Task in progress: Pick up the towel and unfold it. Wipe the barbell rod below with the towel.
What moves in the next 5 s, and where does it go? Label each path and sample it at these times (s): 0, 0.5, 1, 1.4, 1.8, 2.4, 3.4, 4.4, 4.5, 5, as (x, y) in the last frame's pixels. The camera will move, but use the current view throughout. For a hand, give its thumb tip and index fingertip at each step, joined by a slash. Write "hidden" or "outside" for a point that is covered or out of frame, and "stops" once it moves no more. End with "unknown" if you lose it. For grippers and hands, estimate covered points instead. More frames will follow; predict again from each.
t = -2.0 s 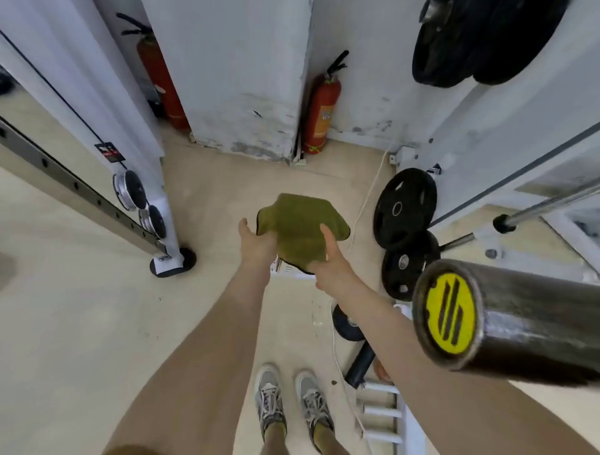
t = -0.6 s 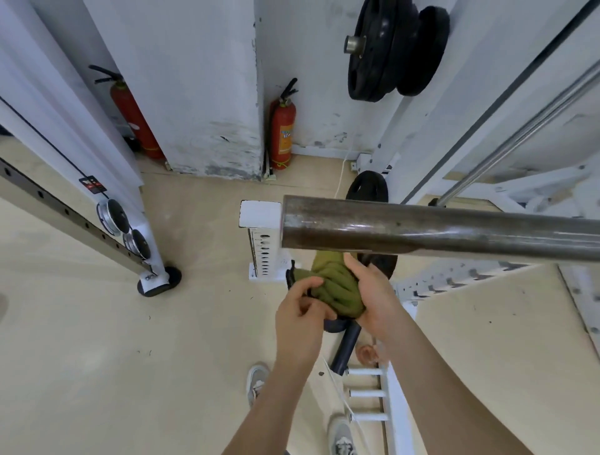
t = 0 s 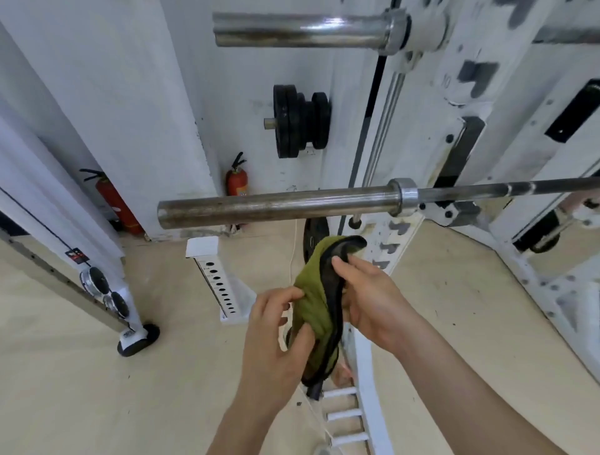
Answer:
green and dark grey towel: (322, 305) (356, 417) (535, 365) outside outside outside outside outside outside outside
left hand: (309, 324)/(308, 296) (333, 311)/(341, 331) (457, 310)/(503, 296) outside outside outside (589, 202)/(587, 196) (584, 178)/(571, 187) (578, 178)/(564, 172) (577, 172)/(572, 183)
right hand: (331, 260)/(316, 262) (348, 315)/(321, 328) outside/(592, 258) outside outside outside outside outside outside outside

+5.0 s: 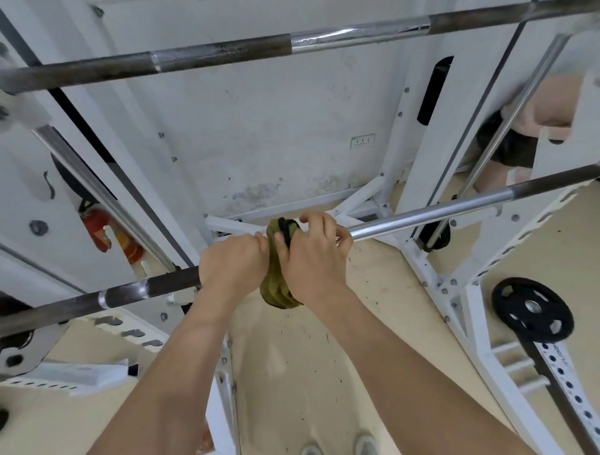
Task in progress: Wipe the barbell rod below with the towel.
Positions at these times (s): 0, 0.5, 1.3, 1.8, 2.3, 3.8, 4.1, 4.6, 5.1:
green and dark grey towel: (279, 267) (326, 309) (333, 306) (475, 246) (478, 249) (469, 211) (520, 233) (444, 215) (247, 323)
left hand: (249, 241)/(249, 255) (250, 243)/(260, 224) (287, 271)/(286, 231) (429, 255)/(438, 223) (479, 220)/(475, 210) (429, 232)/(405, 215) (512, 213)/(499, 189) (418, 219)/(414, 219) (198, 277)/(197, 271)
right hand: (281, 232)/(292, 243) (343, 206)/(347, 225) (294, 230)/(301, 242) (467, 182)/(476, 202) (475, 178)/(465, 199) (414, 214)/(425, 222) (515, 199)/(520, 195) (428, 217)/(437, 217) (210, 281)/(222, 269)

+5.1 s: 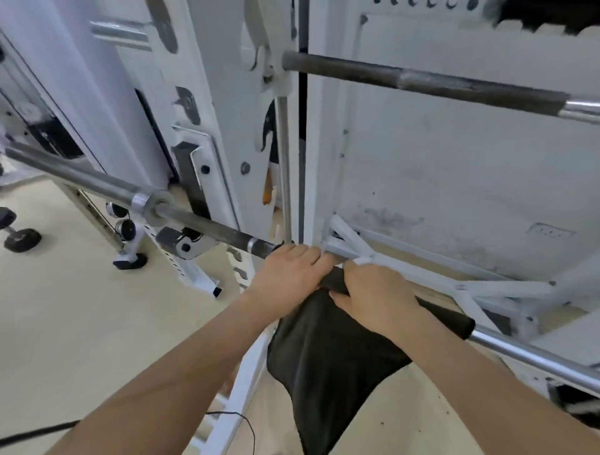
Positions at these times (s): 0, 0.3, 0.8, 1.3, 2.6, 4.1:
green and dark grey towel: (333, 342) (278, 287) (244, 293) (332, 291) outside outside
left hand: (319, 273)/(320, 267) (236, 242)/(245, 237) (229, 249)/(233, 233) (321, 282)/(307, 269) outside outside
right hand: (326, 284)/(341, 280) (245, 250)/(259, 247) (237, 249)/(249, 248) (338, 302)/(348, 257) outside outside

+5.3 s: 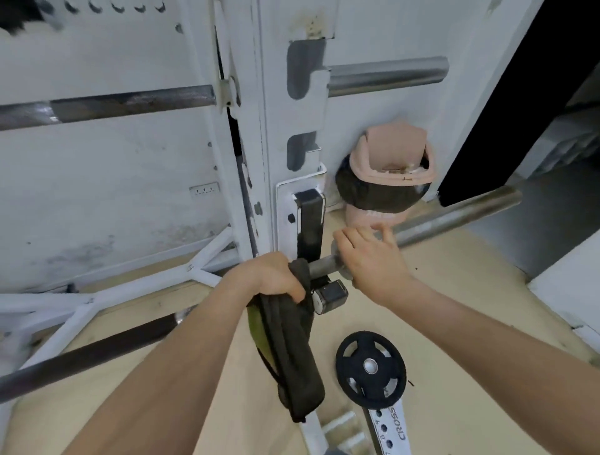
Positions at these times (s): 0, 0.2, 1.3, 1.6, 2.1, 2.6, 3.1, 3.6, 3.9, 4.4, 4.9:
green and dark grey towel: (284, 333) (301, 330) (343, 261) (357, 275) (369, 252) (359, 264) (449, 200) (415, 232) (372, 243) (378, 289) (401, 253)
left hand: (304, 299)/(292, 289) (300, 284)/(291, 272) (247, 282)/(245, 279) (242, 282)/(253, 260) (241, 289)/(253, 261) (258, 281)/(266, 277) (410, 231)/(396, 207) (392, 174)/(420, 154) (335, 266)/(349, 258) (336, 275)/(344, 258) (368, 253)/(364, 218)
right hand: (353, 270)/(340, 238) (362, 279)/(344, 256) (294, 278)/(290, 261) (351, 262)/(347, 253) (338, 227)/(343, 237) (335, 237)/(338, 244) (447, 135)/(445, 89) (435, 217)/(431, 179) (353, 292)/(349, 220) (364, 211)/(387, 228) (376, 226)/(386, 236)

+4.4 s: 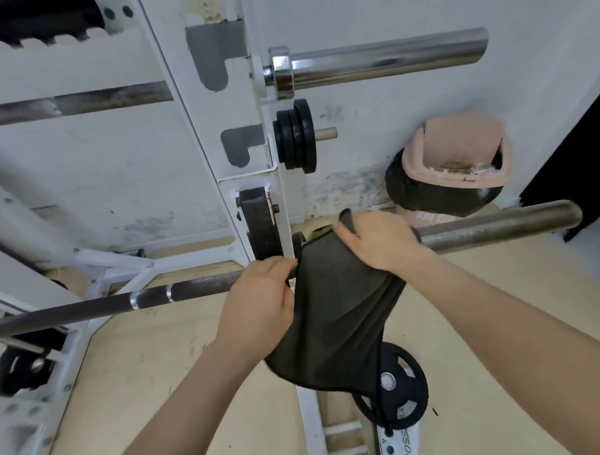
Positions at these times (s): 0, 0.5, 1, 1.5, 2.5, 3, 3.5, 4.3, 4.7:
green and dark grey towel: (339, 305) (377, 269) (464, 248) (500, 260) (464, 259) (349, 275) (303, 318) (351, 320) (379, 285)
left hand: (282, 282)/(299, 264) (322, 264)/(327, 224) (341, 281)/(336, 255) (355, 279)/(357, 234) (437, 221)/(418, 220) (328, 263)/(325, 248) (307, 268)/(318, 245) (313, 283)/(319, 239) (310, 281)/(317, 273)
right hand: (338, 216)/(365, 238) (349, 235)/(366, 246) (374, 226)/(378, 240) (481, 194)/(482, 220) (539, 227)/(517, 229) (403, 250)/(378, 255) (324, 255)/(312, 265) (345, 255)/(344, 240) (364, 235)/(368, 246)

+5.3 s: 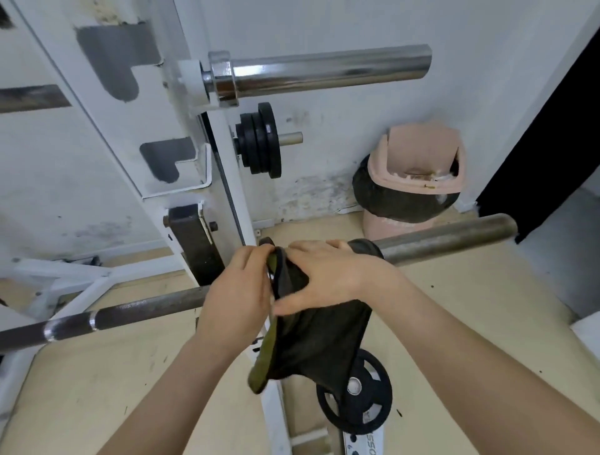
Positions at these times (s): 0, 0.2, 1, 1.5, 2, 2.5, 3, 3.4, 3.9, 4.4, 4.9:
green and dark grey towel: (317, 314) (304, 312) (407, 279) (473, 262) (372, 271) (355, 287) (278, 305) (284, 311) (286, 303) (273, 292) (418, 254)
left hand: (264, 273)/(272, 248) (272, 263)/(273, 252) (343, 276)/(333, 258) (344, 283)/(334, 272) (299, 282)/(312, 238) (362, 265)/(344, 239) (291, 308)/(296, 242) (282, 299)/(288, 245) (281, 305)/(282, 254) (284, 282)/(282, 251) (457, 246)/(466, 211)
right hand: (277, 302)/(283, 270) (295, 294)/(294, 262) (409, 264)/(414, 236) (455, 256)/(457, 231) (290, 286)/(287, 265) (400, 275)/(391, 209) (330, 293)/(317, 239) (328, 288)/(327, 269) (346, 278)/(333, 258) (359, 260)/(354, 229) (443, 317)/(445, 303)

